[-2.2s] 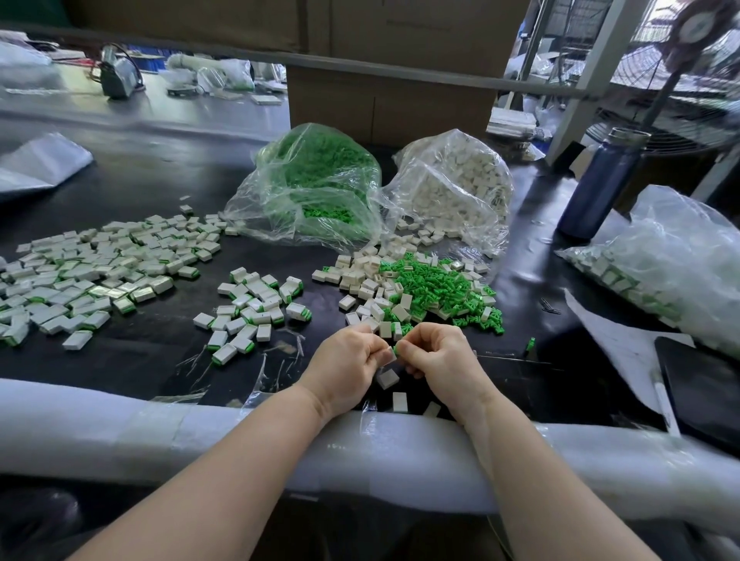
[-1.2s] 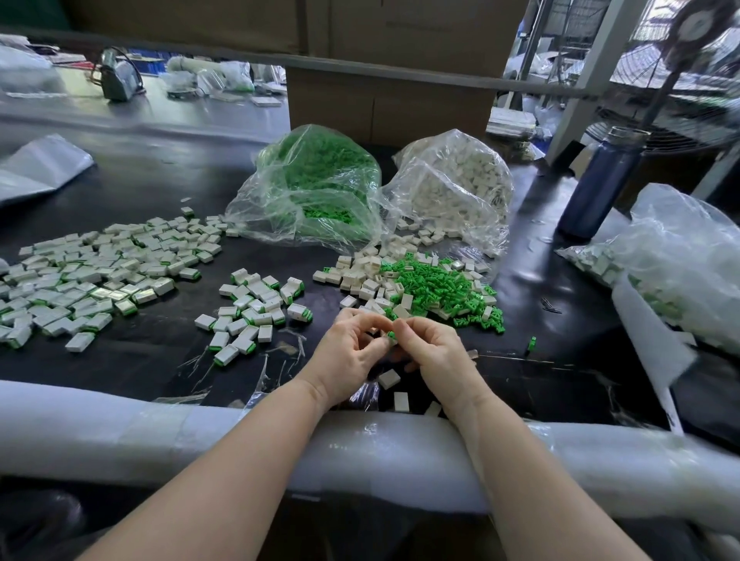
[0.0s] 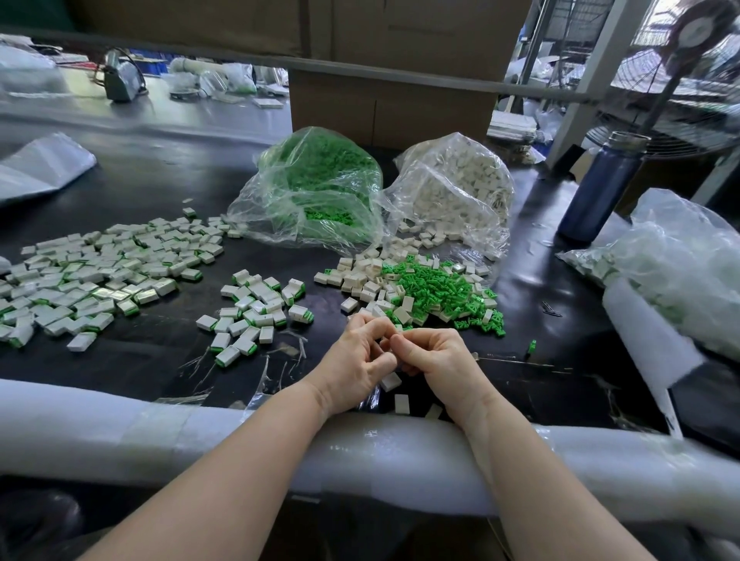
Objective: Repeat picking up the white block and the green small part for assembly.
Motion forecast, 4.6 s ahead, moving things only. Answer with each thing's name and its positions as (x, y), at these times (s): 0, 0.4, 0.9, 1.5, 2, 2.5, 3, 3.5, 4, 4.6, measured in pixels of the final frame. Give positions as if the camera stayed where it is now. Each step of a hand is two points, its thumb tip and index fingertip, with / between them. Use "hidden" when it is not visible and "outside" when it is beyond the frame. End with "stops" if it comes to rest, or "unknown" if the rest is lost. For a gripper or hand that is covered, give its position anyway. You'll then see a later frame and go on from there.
white block with green insert: (386, 342) (387, 345) (386, 344) (395, 341) (385, 334) (391, 343) (392, 343) (391, 343) (335, 328) (319, 315)
left hand: (390, 352)/(402, 345) (391, 353)/(403, 348) (394, 354)/(406, 350) (397, 342)/(402, 336) (388, 337)/(393, 328) (388, 340)/(394, 334) (400, 350)/(393, 340) (401, 349)/(391, 341) (357, 320)/(359, 312) (350, 329)/(330, 306)
right hand: (387, 338)/(380, 350) (389, 339)/(383, 354) (388, 341)/(383, 353) (393, 321)/(382, 344) (386, 345)/(383, 333) (392, 338)/(388, 336) (394, 338)/(387, 341) (396, 336)/(388, 337) (419, 325)/(418, 322) (421, 335)/(417, 320)

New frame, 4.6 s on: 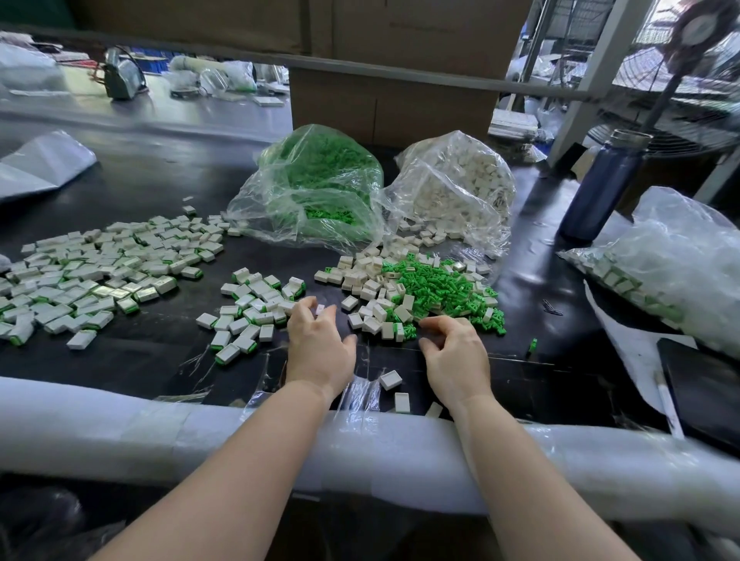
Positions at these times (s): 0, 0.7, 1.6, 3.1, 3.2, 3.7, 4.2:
white block: (371, 325) (368, 335) (382, 336) (388, 350) (388, 350) (388, 356) (389, 357)
small green part: (410, 332) (413, 337) (402, 328) (396, 343) (396, 343) hidden hidden
left hand: (350, 328)/(331, 304) (373, 334)/(372, 327) (387, 341)/(393, 329) (389, 351)/(397, 345) (391, 353)/(398, 349) (391, 361)/(399, 357) (392, 362)/(400, 355)
right hand: (422, 334)/(418, 318) (416, 335)/(412, 327) (407, 327)/(396, 322) (391, 351)/(394, 339) (391, 354)/(395, 342) (393, 366)/(397, 355) (394, 365)/(396, 355)

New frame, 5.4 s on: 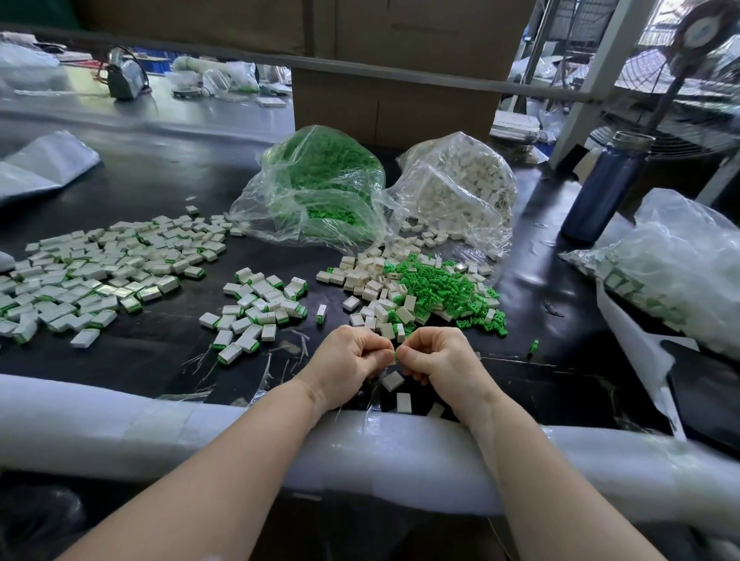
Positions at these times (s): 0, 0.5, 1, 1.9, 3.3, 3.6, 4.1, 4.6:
left hand: (394, 354)/(399, 360) (395, 345)/(399, 352) (393, 351)/(399, 355) (391, 337)/(399, 337) (394, 341)/(400, 340) (393, 341)/(400, 340) (390, 339)/(395, 334) (390, 342)/(393, 342)
right hand: (393, 352)/(397, 360) (393, 342)/(396, 351) (393, 346)/(397, 359) (395, 331)/(397, 346) (407, 330)/(403, 328) (406, 330)/(403, 326) (400, 331)/(400, 334) (397, 334)/(398, 340)

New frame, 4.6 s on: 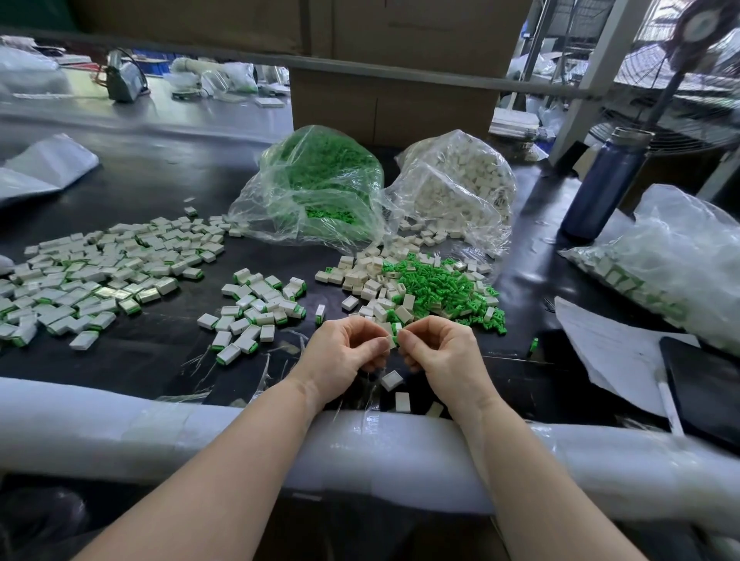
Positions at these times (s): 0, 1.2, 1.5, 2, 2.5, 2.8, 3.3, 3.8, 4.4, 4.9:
left hand: (389, 342)/(391, 341) (391, 340)/(396, 341) (393, 342)/(392, 339) (389, 343)/(394, 353) (389, 340)/(395, 349) (392, 350)/(394, 337) (387, 340)/(389, 357) (390, 339)/(395, 351) (389, 337)/(393, 340) (391, 348)/(393, 355)

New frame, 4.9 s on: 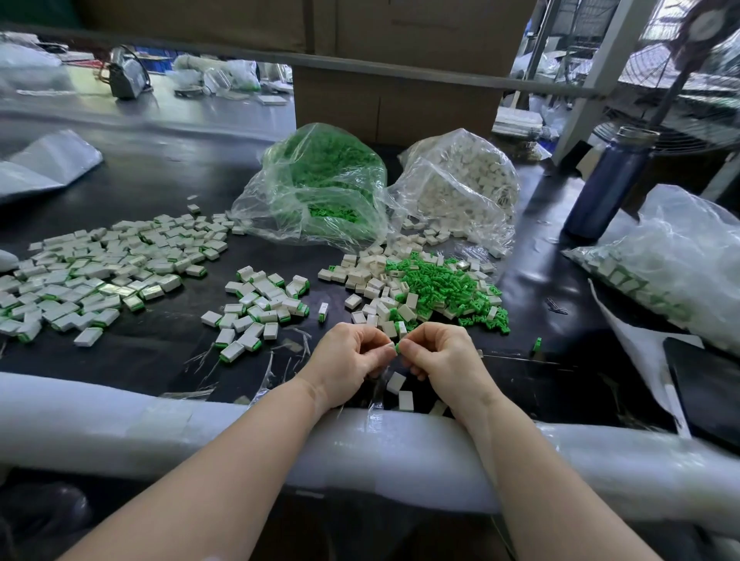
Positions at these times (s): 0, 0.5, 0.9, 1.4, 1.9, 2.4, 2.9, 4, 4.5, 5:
left hand: (394, 346)/(396, 353) (394, 350)/(397, 357) (394, 353)/(395, 357) (397, 340)/(401, 341) (388, 343)/(397, 342) (395, 347)/(407, 338) (395, 354)/(409, 347) (396, 355)/(410, 349) (396, 353)/(412, 345) (396, 340)/(399, 335)
right hand: (397, 343)/(399, 350) (395, 345)/(397, 352) (396, 349)/(398, 356) (396, 334)/(398, 340) (393, 333)/(394, 341) (388, 332)/(381, 345) (390, 342)/(384, 353) (393, 342)/(388, 353) (392, 336)/(387, 351) (395, 334)/(398, 335)

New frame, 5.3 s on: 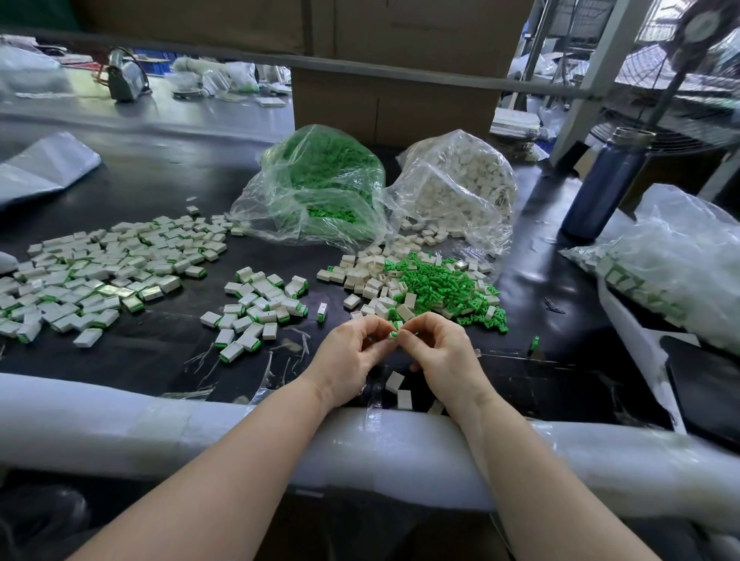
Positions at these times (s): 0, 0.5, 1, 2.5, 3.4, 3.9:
white block: (393, 337) (327, 316) hidden (319, 306) stops
small green part: (394, 334) hidden hidden (320, 311) stops
white block: hidden (371, 322) (371, 322) (383, 337) (390, 339) (391, 343)
small green part: hidden (412, 332) (412, 332) (411, 331) (401, 331) (397, 342)
left hand: (395, 340)/(399, 333) (331, 312)/(327, 298) (362, 326)/(352, 288) (388, 344)/(388, 333) (394, 343)/(397, 334) (394, 345)/(397, 337)
right hand: (394, 330)/(396, 334) (424, 325)/(425, 330) (421, 334)/(415, 319) (406, 332)/(407, 326) (397, 334)/(400, 329) (394, 340)/(398, 336)

